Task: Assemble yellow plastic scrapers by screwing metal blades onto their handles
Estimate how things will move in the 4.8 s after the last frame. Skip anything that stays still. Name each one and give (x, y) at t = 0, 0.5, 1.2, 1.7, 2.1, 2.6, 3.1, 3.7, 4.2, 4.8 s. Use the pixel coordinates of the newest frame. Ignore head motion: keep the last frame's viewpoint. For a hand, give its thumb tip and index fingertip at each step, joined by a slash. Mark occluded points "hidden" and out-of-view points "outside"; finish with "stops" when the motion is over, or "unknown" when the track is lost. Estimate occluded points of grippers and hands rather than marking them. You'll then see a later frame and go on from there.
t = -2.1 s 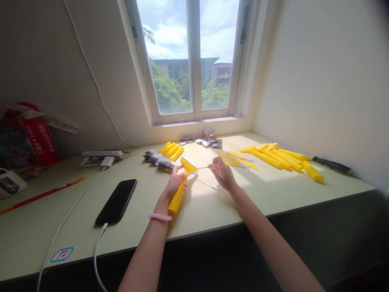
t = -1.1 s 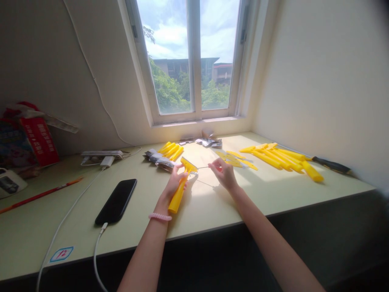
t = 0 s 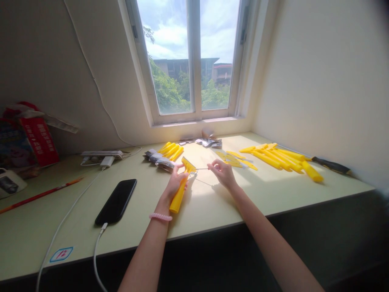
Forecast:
small thin screwdriver: (207, 169) (207, 168) (210, 167) (214, 173) (214, 173) (214, 173) (214, 173) (214, 173) (212, 170) (207, 161)
tiny metal screw: hidden hidden hidden hidden (190, 173) (192, 165) (193, 164) (193, 165) hidden hidden
left hand: (189, 173)/(185, 166) (189, 173)/(185, 166) (182, 169)/(176, 164) (181, 169)/(174, 164) (181, 169)/(175, 164) (189, 173)/(187, 165) (193, 176)/(192, 168) (193, 176)/(192, 167) (189, 174)/(186, 166) (189, 175)/(187, 167)
right hand: (209, 165)/(212, 170) (208, 167)/(212, 168) (209, 170)/(207, 170) (193, 173)/(191, 174) (193, 173)/(191, 174) (194, 164)/(193, 166) (195, 164)/(194, 166) (195, 163)/(195, 166) (214, 172)/(217, 172) (215, 161)/(215, 160)

